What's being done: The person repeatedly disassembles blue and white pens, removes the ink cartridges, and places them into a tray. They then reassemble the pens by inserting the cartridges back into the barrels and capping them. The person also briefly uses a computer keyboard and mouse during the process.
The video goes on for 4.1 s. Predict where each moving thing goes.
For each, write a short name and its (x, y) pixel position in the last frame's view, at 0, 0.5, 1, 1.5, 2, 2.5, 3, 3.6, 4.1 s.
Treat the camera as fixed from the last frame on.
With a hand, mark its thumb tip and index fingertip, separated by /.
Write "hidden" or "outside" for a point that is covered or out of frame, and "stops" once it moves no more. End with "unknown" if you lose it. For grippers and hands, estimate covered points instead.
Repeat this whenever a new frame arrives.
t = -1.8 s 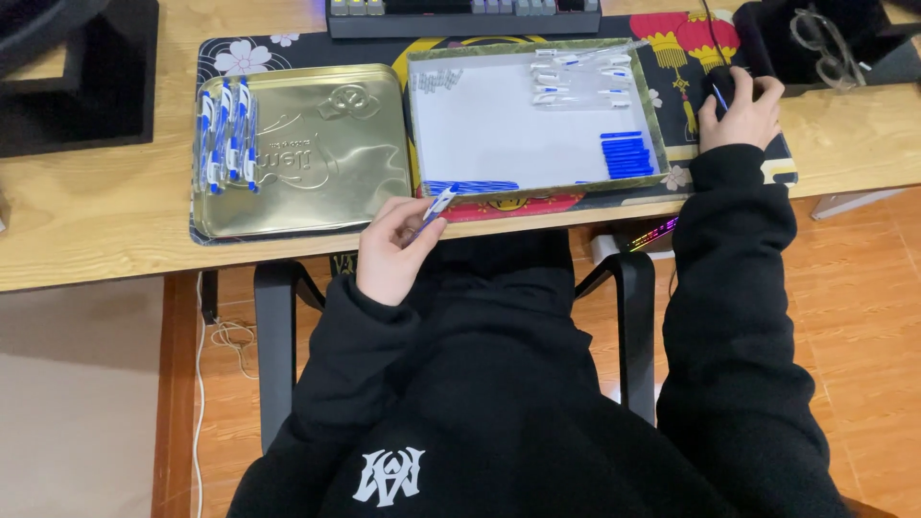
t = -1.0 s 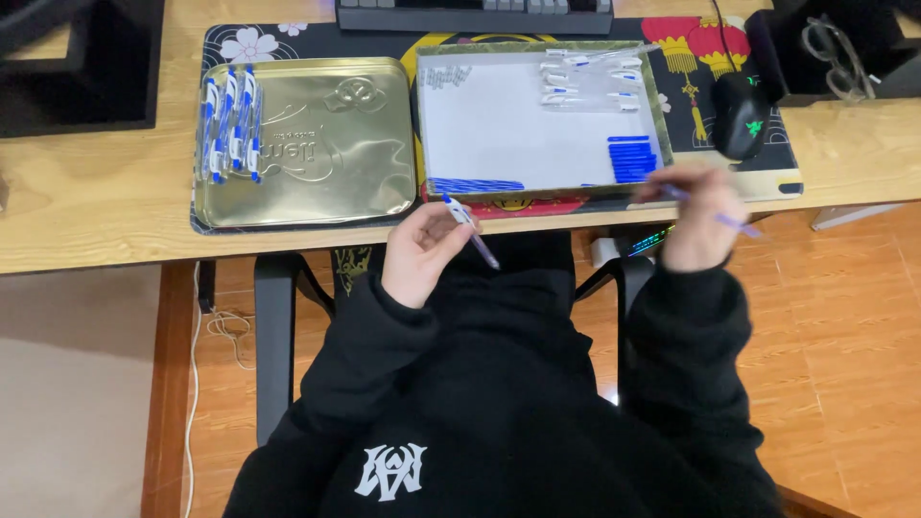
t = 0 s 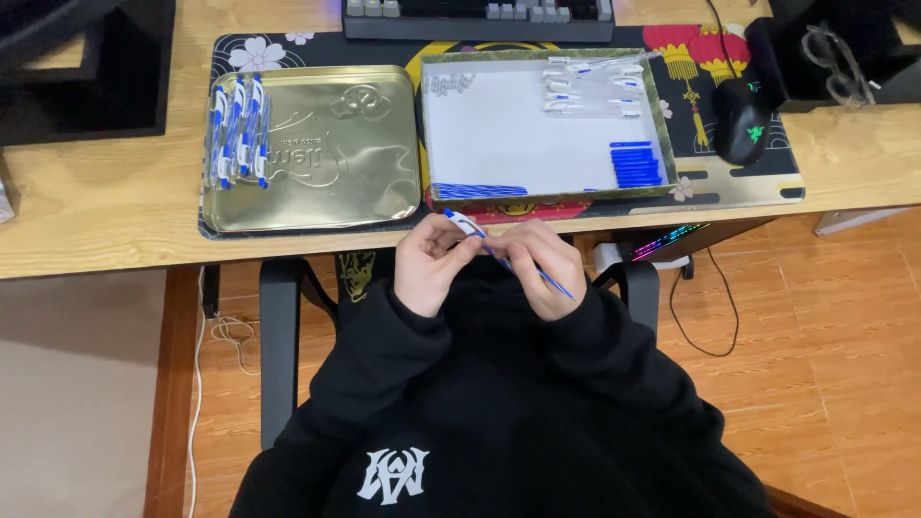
thin blue ink cartridge: (548, 279) (555, 267) (561, 256) (565, 261) (699, 162) (661, 151) (660, 153) (607, 203) (696, 99)
clear pen barrel with white clip: (476, 236) (486, 251) (490, 251) (500, 252) (511, 255) (507, 249) (499, 255) (519, 215) (598, 85)
blue pen plunger: (449, 214) (475, 237) (484, 234) (514, 243) (613, 166) (626, 145) (629, 145) (629, 145) hidden
left hand: (478, 239)/(468, 228) (492, 256)/(484, 238) (499, 256)/(492, 239) (507, 260)/(500, 241) (511, 265)/(513, 252) (508, 260)/(507, 245) (502, 256)/(502, 215) (482, 238)/(482, 231) (489, 242)/(490, 250)
right hand: (511, 241)/(490, 247) (510, 239)/(496, 255) (566, 231)/(514, 248) (505, 244)/(501, 235) (618, 142)/(614, 137) (634, 162)/(633, 155) (624, 165)/(628, 154) (532, 210)/(530, 194) (583, 93)/(582, 84)

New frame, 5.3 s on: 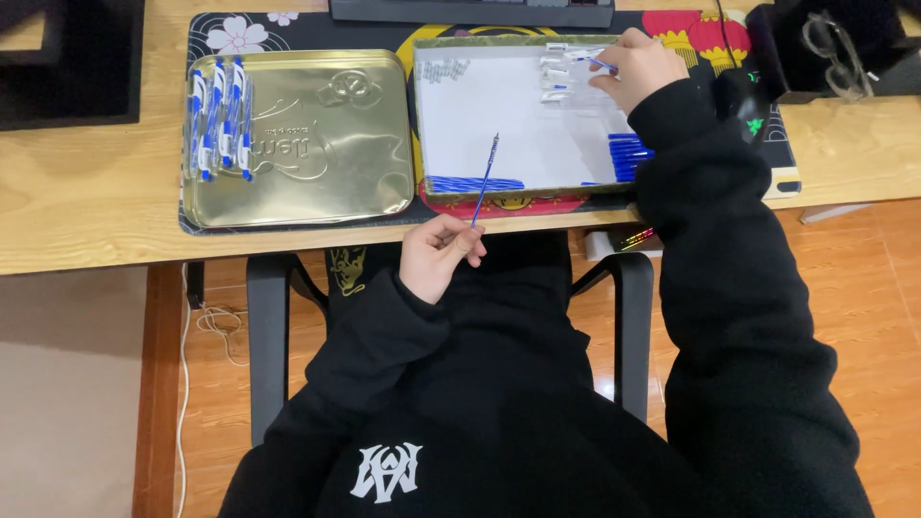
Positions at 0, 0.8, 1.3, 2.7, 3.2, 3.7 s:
black computer mouse: (743, 105) (743, 105) (743, 105) (753, 88) (734, 107) (739, 111)
thin blue ink cartridge: (602, 65) (540, 25) (497, 28) (750, 85) (718, 127) (726, 130)
left hand: (480, 229)/(482, 235) (477, 229)/(477, 239) (480, 232)/(477, 243) (454, 213)/(481, 217) (449, 210)/(480, 218) (440, 206)/(477, 215)
right hand: (589, 77)/(599, 65) (482, 48)/(481, 67) (472, 50)/(485, 85) (748, 83)/(755, 67) (717, 122)/(744, 91) (723, 129)/(748, 96)

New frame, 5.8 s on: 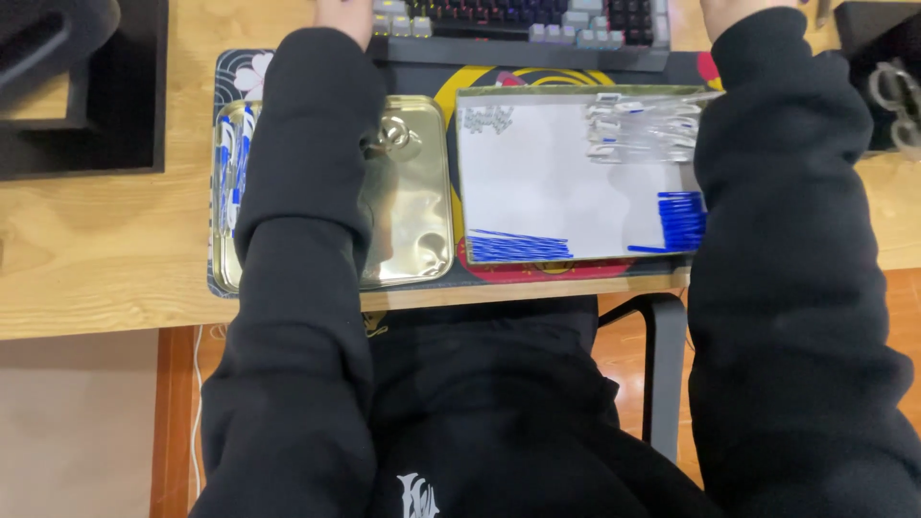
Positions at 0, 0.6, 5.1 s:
thin blue ink cartridge: hidden (870, 17) (534, 1)
left hand: (379, 4)/(363, 1) (358, 76)/(344, 48) (439, 37)/outside
right hand: outside (842, 6)/(825, 17) (525, 10)/outside

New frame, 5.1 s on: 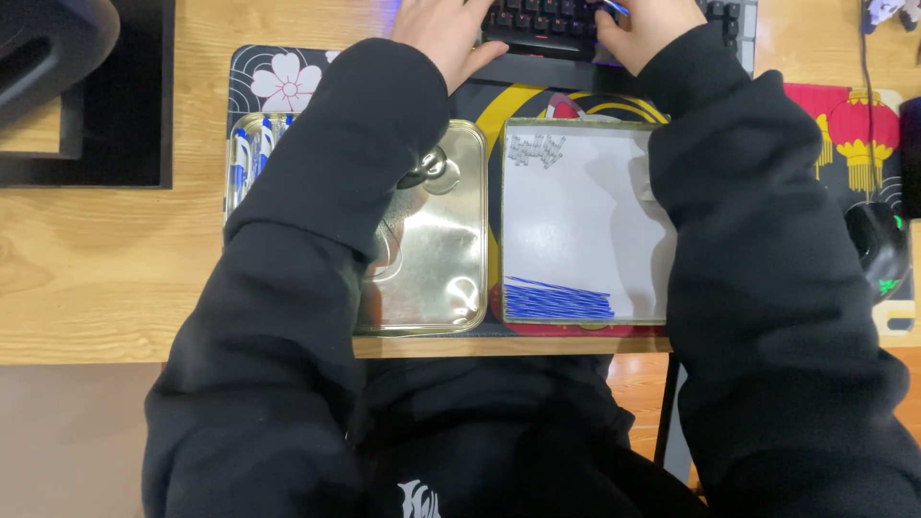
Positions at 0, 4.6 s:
left hand: (500, 43)/outside (555, 200)/(546, 186)
right hand: (601, 18)/(602, 0) outside

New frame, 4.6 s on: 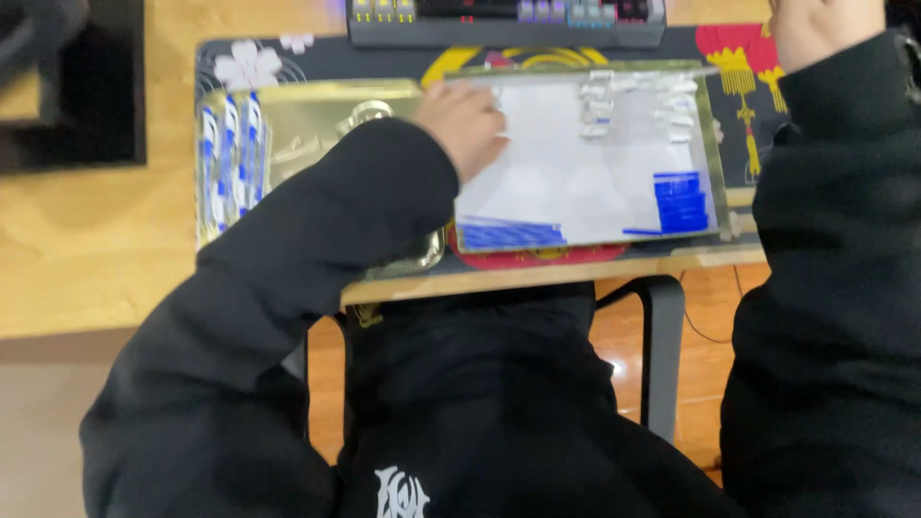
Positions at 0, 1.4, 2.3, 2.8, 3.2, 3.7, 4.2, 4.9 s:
thin blue ink cartridge: hidden outside (630, 275) (610, 333) (606, 362) (611, 342) (599, 344) (687, 160)
clear pen barrel with white clip: hidden (307, 158) (548, 294) (525, 298) (527, 309) (528, 325) (547, 325) (568, 322)
blue pen plunger: hidden hidden (563, 284) (521, 272) (494, 282) (522, 329) (566, 337) (688, 177)
left hand: (505, 140)/(497, 132) (308, 173)/(307, 128) (548, 315)/(545, 285) (531, 302)/(520, 272) (524, 300)/(515, 273) (547, 333)/(531, 309) (554, 325)/(546, 315) (564, 337)/(569, 321)
right hand: (878, 2)/(865, 32) (894, 179)/(855, 160) (614, 289)/(580, 268) (573, 315)/(569, 309) (557, 337)/(550, 327) (571, 335)/(557, 330) (557, 332)/(558, 321) (688, 173)/(692, 158)

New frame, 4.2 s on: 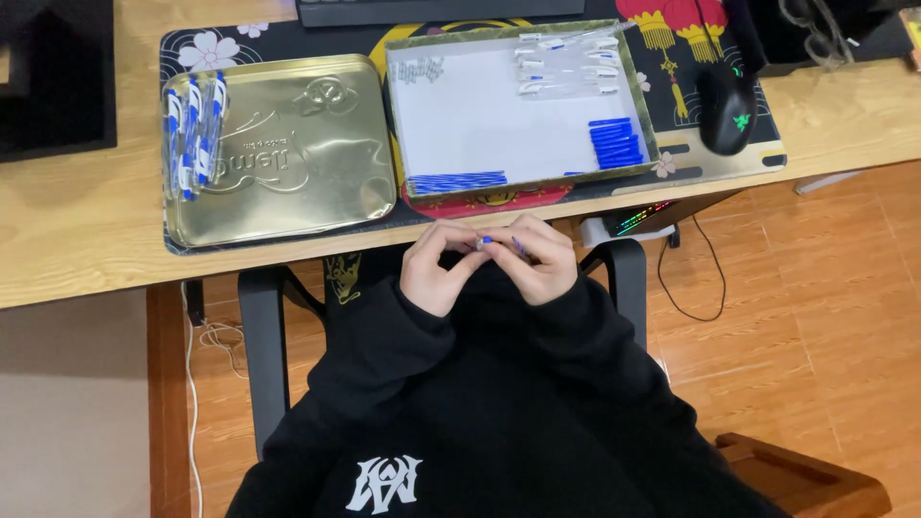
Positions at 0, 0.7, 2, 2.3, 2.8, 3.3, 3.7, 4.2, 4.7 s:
thin blue ink cartridge: (520, 248) (605, 109) (540, 249) (576, 190) (524, 151) (554, 67) (567, 30) (608, 8) (628, 11)
clear pen barrel with white clip: (479, 245) (505, 250) (489, 241) (508, 213) (492, 162) outside (564, 34) (558, 43) (558, 43)
blue pen plunger: (488, 240) (610, 125) (600, 125) stops
thin blue ink cartridge: hidden hidden (492, 244) (499, 218) (487, 216) (475, 206) stops
left hand: (490, 250)/(479, 237) (502, 263)/(504, 248) (453, 230)/(448, 216) (470, 236)/(466, 235) (489, 251)/(489, 249) (481, 246)/(483, 248) (484, 246)/(484, 254) stops
right hand: (483, 242)/(482, 230) (607, 119)/(611, 108) (519, 254)/(505, 232) (541, 204)/(535, 189) (480, 165)/(480, 160) outside (564, 38)/(567, 26) (614, 14)/(620, 11) (624, 30)/(627, 18)

